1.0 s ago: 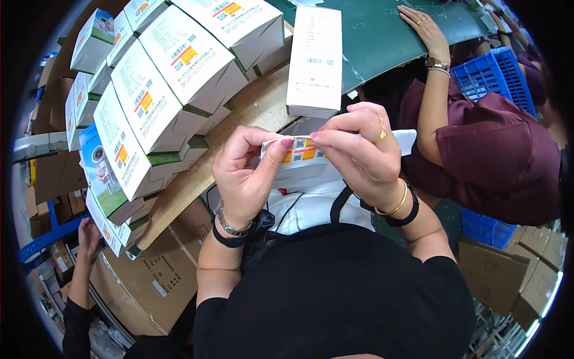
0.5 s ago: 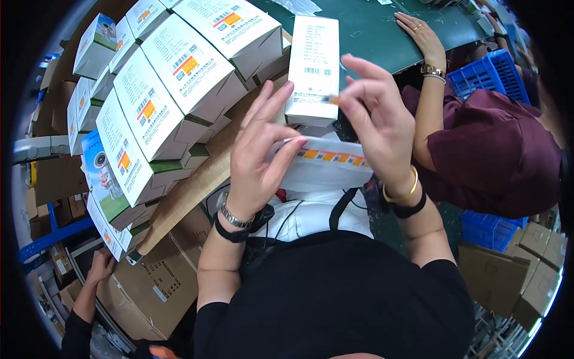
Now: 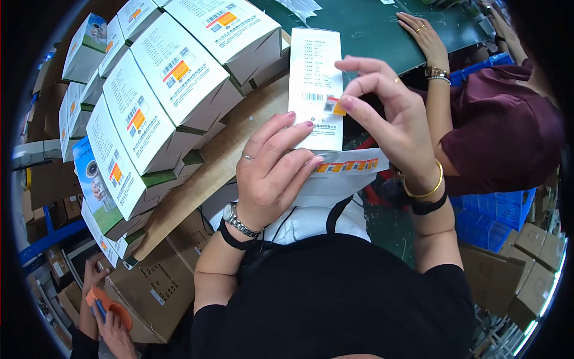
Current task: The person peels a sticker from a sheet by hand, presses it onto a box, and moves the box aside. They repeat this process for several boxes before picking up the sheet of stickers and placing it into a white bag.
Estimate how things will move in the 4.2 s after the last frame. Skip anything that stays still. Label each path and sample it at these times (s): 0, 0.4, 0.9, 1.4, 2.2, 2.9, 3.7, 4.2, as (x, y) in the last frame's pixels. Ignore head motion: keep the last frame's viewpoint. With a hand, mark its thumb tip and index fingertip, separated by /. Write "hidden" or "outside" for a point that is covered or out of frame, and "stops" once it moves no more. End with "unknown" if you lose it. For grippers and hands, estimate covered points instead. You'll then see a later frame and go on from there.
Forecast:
white product box: (316, 88) (316, 88) (316, 88) (316, 88) (329, 87) (155, 35) (128, 77) (128, 77)
white sheet of orange stickers: (339, 171) (341, 168) (339, 167) (338, 168) (332, 177) (322, 171) (293, 145) (297, 143)
small orange QR sticker: (335, 106) (315, 105) (314, 107) (311, 108) (336, 111) (136, 60) (111, 78) (111, 78)
left hand: (313, 159)/(305, 153) (315, 164)/(306, 157) (316, 165)/(303, 159) (314, 164)/(303, 158) (320, 171)/(307, 171) (307, 187)/(301, 186) (237, 146)/(237, 145) (240, 142)/(239, 143)
right hand: (345, 104)/(345, 100) (320, 106)/(323, 100) (320, 112)/(325, 106) (318, 112)/(319, 95) (339, 127)/(346, 98) (214, 44)/(226, 24) (304, 54)/(311, 50) (306, 56)/(310, 61)

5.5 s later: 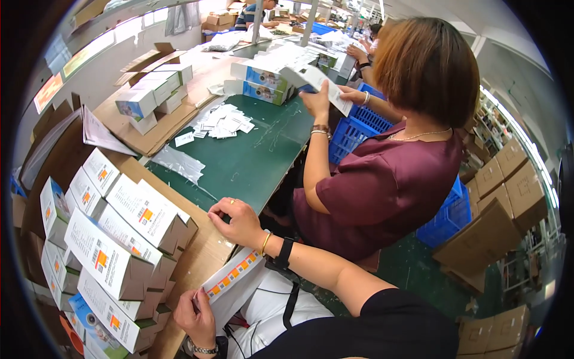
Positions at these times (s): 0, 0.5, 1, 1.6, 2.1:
white sheet of orange stickers: (233, 277) (233, 280) (222, 283) stops
right hand: (212, 215)/(214, 215) (216, 212)/(217, 212) (216, 204)/(217, 202) stops

